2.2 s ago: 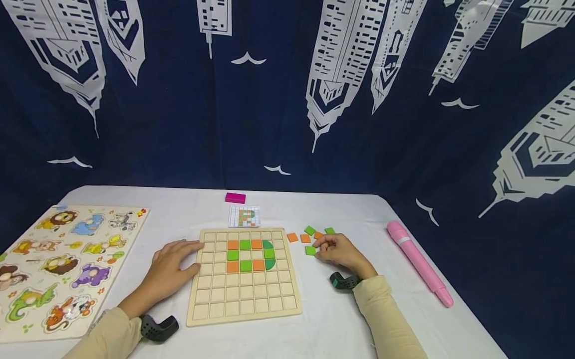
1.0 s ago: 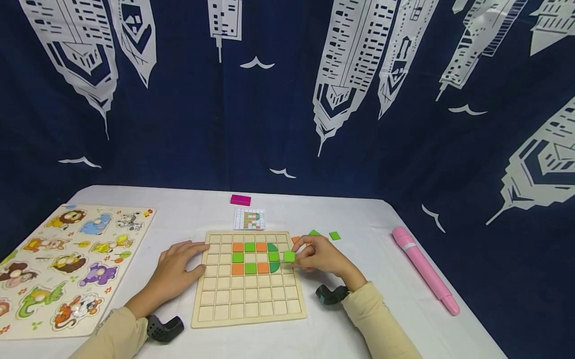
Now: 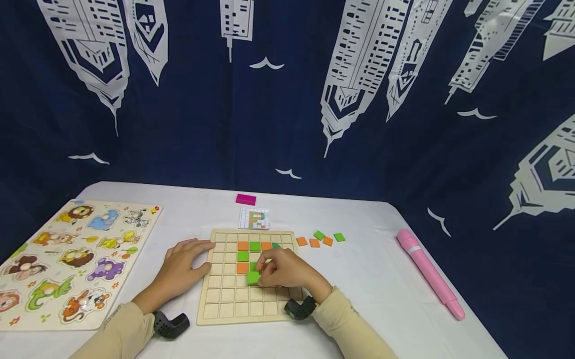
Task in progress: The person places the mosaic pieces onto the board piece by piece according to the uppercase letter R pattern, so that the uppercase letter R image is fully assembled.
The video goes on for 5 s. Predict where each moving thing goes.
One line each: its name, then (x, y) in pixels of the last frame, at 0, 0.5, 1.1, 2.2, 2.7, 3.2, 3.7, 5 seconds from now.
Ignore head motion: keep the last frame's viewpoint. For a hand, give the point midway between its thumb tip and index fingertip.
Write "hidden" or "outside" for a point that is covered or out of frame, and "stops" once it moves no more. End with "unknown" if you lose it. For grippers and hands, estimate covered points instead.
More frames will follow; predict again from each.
orange square tile: (314, 242) (314, 242) (314, 242) (314, 242) (314, 242) (314, 242) (313, 243) (298, 244)
right hand: (266, 279) (258, 281) (257, 280) (326, 228) (327, 236) (325, 243) (324, 246) (308, 246)

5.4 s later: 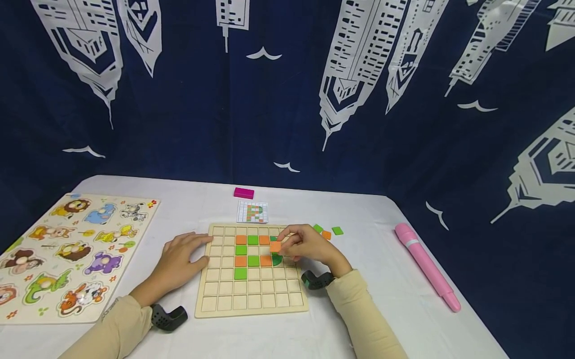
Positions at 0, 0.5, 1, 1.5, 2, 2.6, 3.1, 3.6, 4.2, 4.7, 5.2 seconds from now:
orange square tile: (276, 246) (260, 267) (254, 272) stops
orange square tile: (326, 234) (326, 234) (326, 234) (326, 234) (326, 234) (326, 234) (326, 234) (326, 234) (326, 234) (325, 233) (316, 229)
right hand: (286, 248) (271, 267) (265, 274) (265, 275) (267, 267) (299, 234) (330, 227) (336, 229) (335, 236) (334, 236) (324, 231)

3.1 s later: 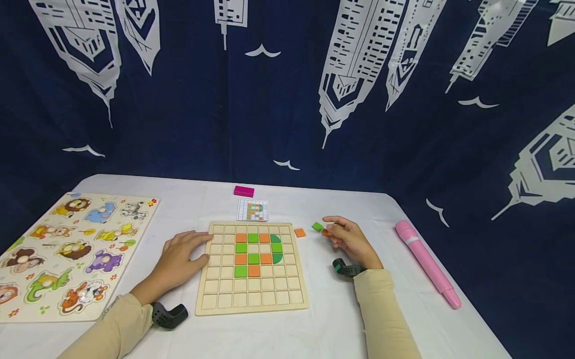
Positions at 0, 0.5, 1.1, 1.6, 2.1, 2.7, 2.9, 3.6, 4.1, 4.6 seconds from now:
orange square tile: (326, 232) (326, 232) (326, 232) (325, 231) (316, 227) (295, 234) (287, 238) (263, 256) (251, 273) (244, 283)
right hand: (330, 225) (337, 227) (335, 234) (334, 234) (325, 229) (304, 237) (296, 240) (273, 257) (263, 274) (254, 284)

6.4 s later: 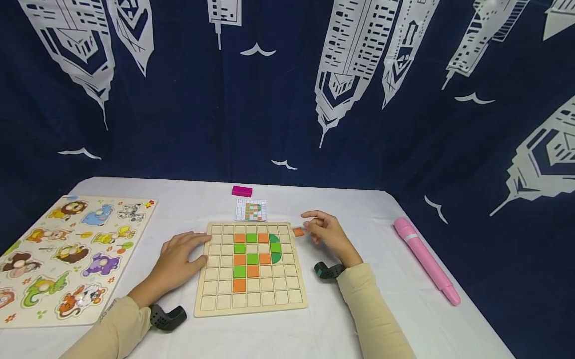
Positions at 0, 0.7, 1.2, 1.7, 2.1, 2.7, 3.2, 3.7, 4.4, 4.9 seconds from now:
green square tile: (315, 225) (315, 225) (315, 225) (315, 225) (315, 226) (310, 232) (295, 242) (274, 261) (250, 292) (240, 298)
right hand: (309, 221) (326, 221) (326, 225) (325, 228) (324, 229) (319, 234) (304, 243) (287, 263) (261, 292) (251, 301)

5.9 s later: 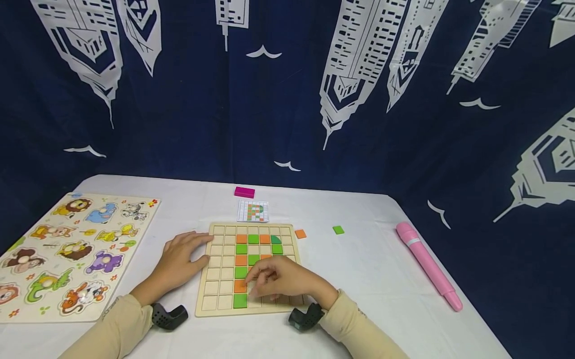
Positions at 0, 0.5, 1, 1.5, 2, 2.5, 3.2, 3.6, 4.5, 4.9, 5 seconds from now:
orange square tile: (300, 233) (300, 233) (300, 233) (300, 233) (300, 233) (301, 234) (299, 249) (292, 273) (283, 298) stops
right hand: (258, 288) (295, 238) (320, 224) (321, 226) (311, 233) (311, 237) (311, 253) (304, 277) (296, 299) (298, 293) (301, 285)

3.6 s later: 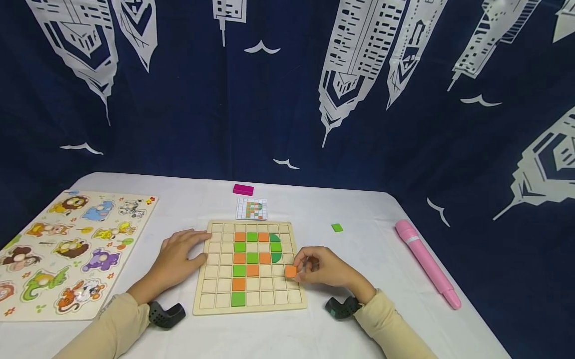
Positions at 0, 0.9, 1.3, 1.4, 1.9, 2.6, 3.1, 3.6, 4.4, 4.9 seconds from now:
orange square tile: (290, 271) (281, 296) stops
green square tile: (337, 227) (337, 227) (337, 227) (337, 227) (337, 227) (337, 227) (337, 227) (337, 229) (304, 246) (283, 272)
right hand: (302, 275) (294, 297) (296, 292) (300, 283) (335, 238) (350, 230) (346, 228) (345, 233) (314, 248) (294, 275)

